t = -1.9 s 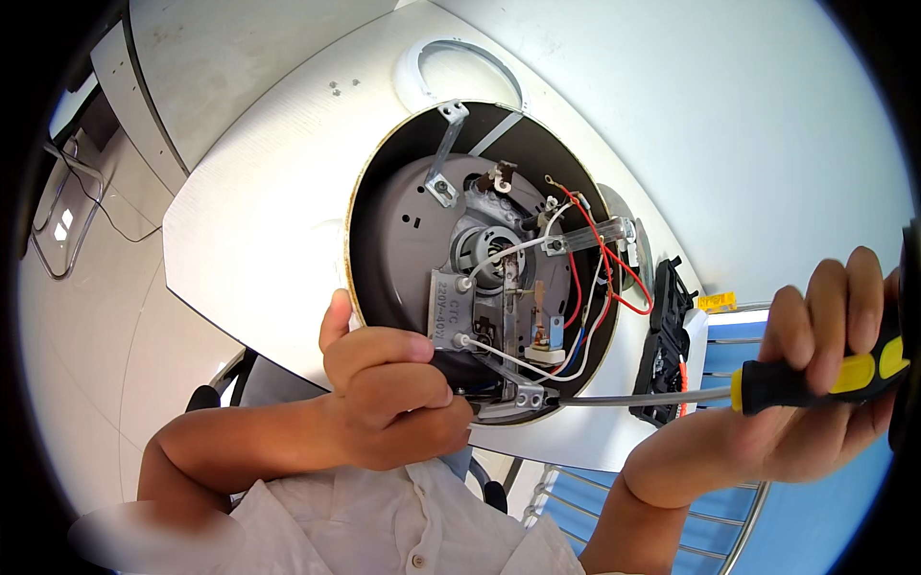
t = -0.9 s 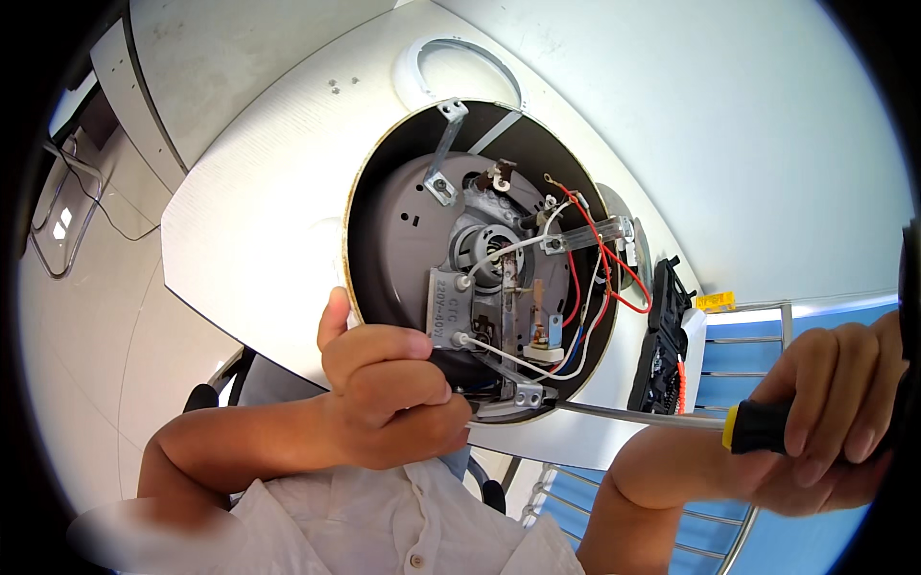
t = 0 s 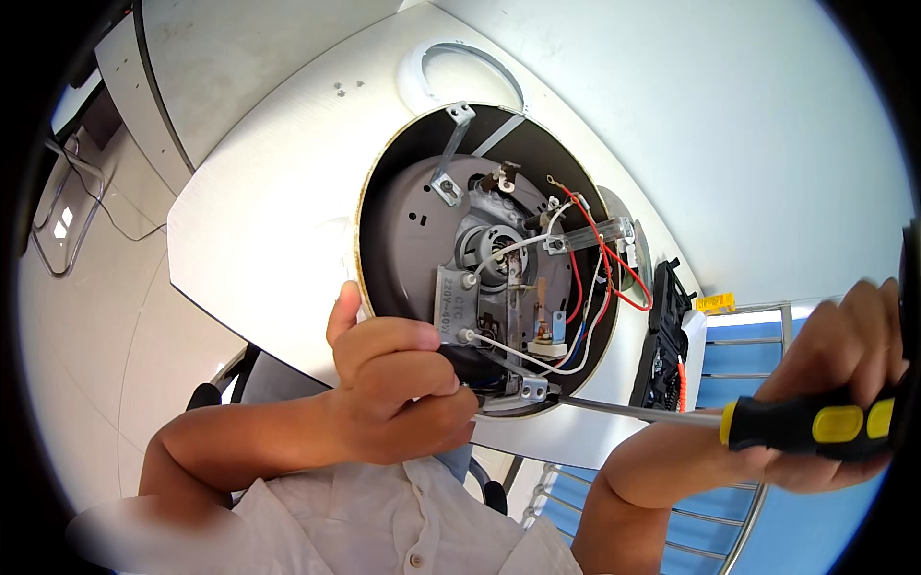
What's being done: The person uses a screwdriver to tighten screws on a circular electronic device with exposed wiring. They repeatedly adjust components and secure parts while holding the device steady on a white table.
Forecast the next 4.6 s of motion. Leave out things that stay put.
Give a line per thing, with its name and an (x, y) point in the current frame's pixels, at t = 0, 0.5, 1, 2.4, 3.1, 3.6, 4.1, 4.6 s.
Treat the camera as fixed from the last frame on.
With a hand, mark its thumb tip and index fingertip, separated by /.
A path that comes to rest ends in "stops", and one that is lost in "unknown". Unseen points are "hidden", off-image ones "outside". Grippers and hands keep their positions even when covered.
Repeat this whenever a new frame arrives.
black and yellow screwdriver: (731, 424) (732, 407) (733, 427) (734, 417) (734, 407) (733, 419) (727, 431) (721, 443)

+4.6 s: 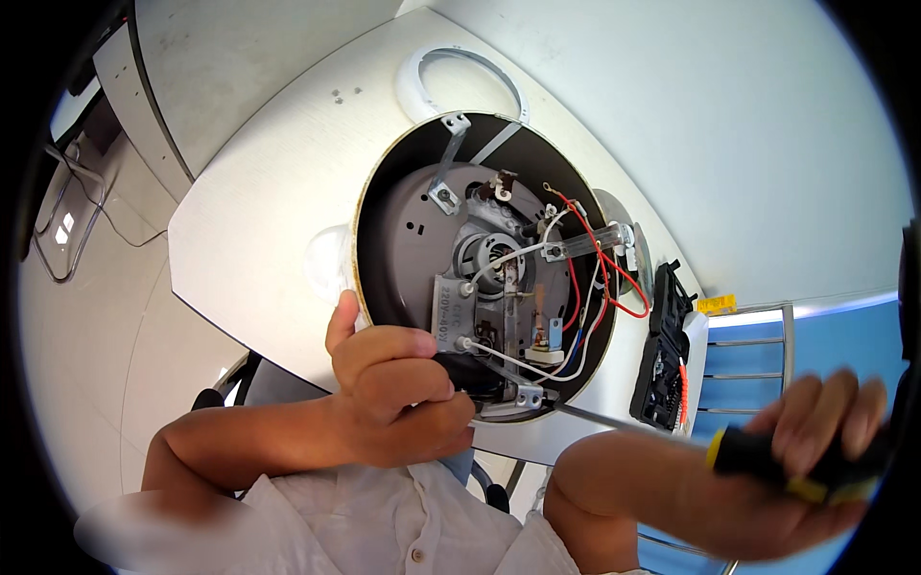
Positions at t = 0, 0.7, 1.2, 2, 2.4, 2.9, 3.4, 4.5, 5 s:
black and yellow screwdriver: (718, 450) (718, 453) (726, 416) (726, 422) (727, 450) (801, 416) (686, 514) (686, 553) (686, 533)
opened rice cooker body with wiring: (484, 266) (487, 267) (486, 268) (488, 269) (492, 270) (502, 265) (533, 300) stops
small metal screw: hidden hidden hidden hidden hidden hidden hidden (441, 473) (459, 494)
left hand: (460, 407)/(460, 413) (461, 404)/(461, 413) (465, 407)/(462, 411) (457, 407)/(452, 413) (450, 402)/(450, 406) (461, 412)/(449, 388) (341, 352)/(401, 332) (410, 486)/(461, 376) (472, 474)/(531, 411)

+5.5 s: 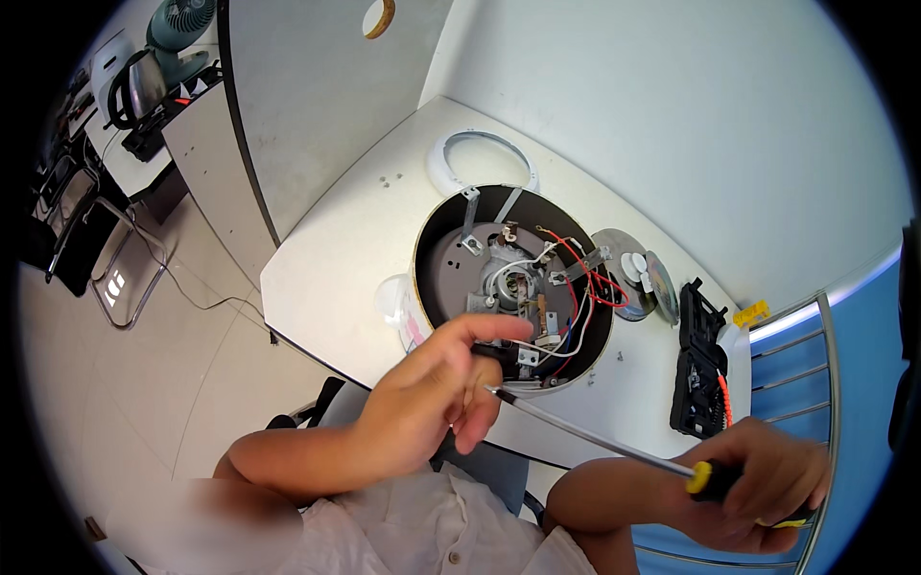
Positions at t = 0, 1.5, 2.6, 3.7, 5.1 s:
black and yellow screwdriver: (684, 471) (685, 393) (692, 415) (633, 369) (618, 369)
opened rice cooker body with wiring: (509, 290) (505, 290) (500, 284) (489, 287) (492, 285)
left hand: (458, 335)/(521, 333) (475, 396)/(481, 395) (480, 379)/(487, 398) (482, 382)/(491, 385) (486, 385)/(491, 387)
right hand: (800, 537)/(809, 500) (849, 366)/(815, 346) (863, 294)/(820, 353) (793, 287)/(788, 233) (818, 274)/(777, 209)

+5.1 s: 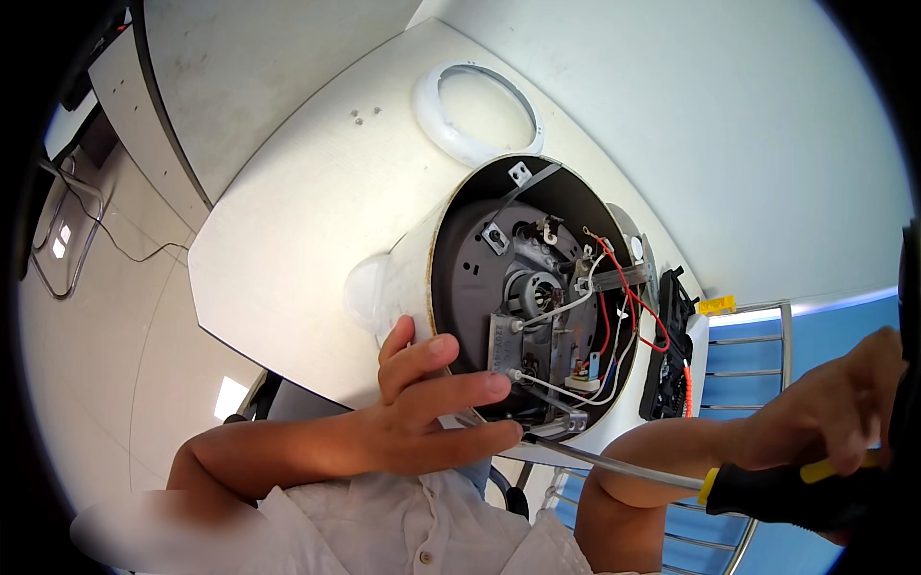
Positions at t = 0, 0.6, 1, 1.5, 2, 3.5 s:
black and yellow screwdriver: (712, 487) (703, 489) (711, 474) (718, 480) (724, 476) (736, 458)
opened rice cooker body with wiring: (517, 298) (517, 299) (517, 298) (523, 298) (527, 310) (515, 330)
left hand: (497, 417)/(513, 433) (495, 418)/(505, 431) (500, 423)/(502, 429) (499, 422)/(504, 419) (514, 446)/(516, 439) (510, 474)/(497, 463)

